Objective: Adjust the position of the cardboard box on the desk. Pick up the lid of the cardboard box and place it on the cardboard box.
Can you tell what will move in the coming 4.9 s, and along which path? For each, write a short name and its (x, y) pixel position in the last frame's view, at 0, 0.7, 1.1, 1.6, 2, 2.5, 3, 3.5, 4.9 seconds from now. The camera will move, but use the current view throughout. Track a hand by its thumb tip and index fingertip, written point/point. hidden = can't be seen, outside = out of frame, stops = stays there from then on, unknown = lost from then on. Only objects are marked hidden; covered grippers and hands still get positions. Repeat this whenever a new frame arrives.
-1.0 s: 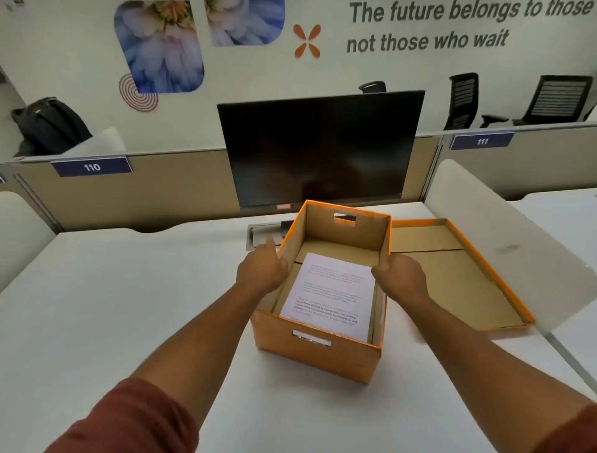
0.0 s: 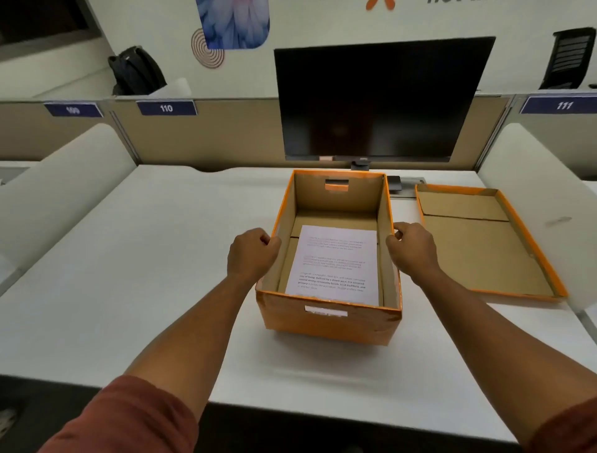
orange box lid: (483, 241) (483, 241) (483, 241) (486, 237) (487, 233) (446, 175) (396, 111) (392, 108) (336, 242)
left hand: (274, 238)/(270, 250) (325, 229)/(315, 214) (429, 223)/(426, 211) (447, 237)/(442, 232) (447, 232)/(430, 229) (429, 204)/(432, 209) (376, 172)/(387, 189) (292, 176)/(311, 190) (270, 252)/(268, 272)
right hand: (393, 235)/(394, 227) (410, 243)/(412, 238) (445, 255)/(450, 248) (436, 272)/(442, 276) (455, 266)/(456, 266) (439, 231)/(439, 230) (427, 188)/(436, 175) (474, 171)/(476, 158) (405, 291)/(394, 298)

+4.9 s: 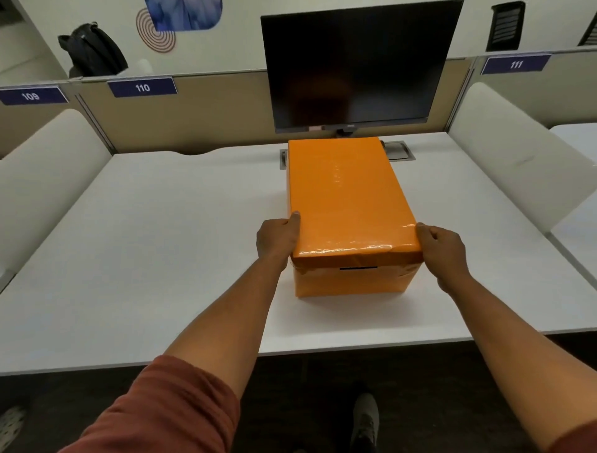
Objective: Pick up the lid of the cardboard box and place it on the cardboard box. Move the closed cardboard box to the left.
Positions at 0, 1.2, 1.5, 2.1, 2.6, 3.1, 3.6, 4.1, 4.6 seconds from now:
orange cardboard box: (350, 252) (350, 252) (350, 252) (350, 252) (348, 249) (330, 233) (260, 215) (169, 210) (117, 210)
orange box lid: (348, 196) (344, 205) (345, 209) (346, 199) (348, 196) (329, 182) (246, 164) (137, 159) (69, 160)
left hand: (294, 208)/(296, 227) (304, 153)/(298, 156) (301, 156)/(293, 155) (296, 175)/(295, 187) (298, 206)/(294, 221) (280, 199)/(272, 213) (195, 193)/(195, 203) (80, 190)/(90, 196) (15, 186)/(32, 199)
right hand: (421, 223)/(411, 233) (368, 148)/(373, 154) (364, 156)/(372, 150) (394, 169)/(393, 170) (405, 199)/(406, 205) (385, 193)/(383, 199) (302, 168)/(305, 174) (193, 166)/(201, 171) (126, 170)/(128, 174)

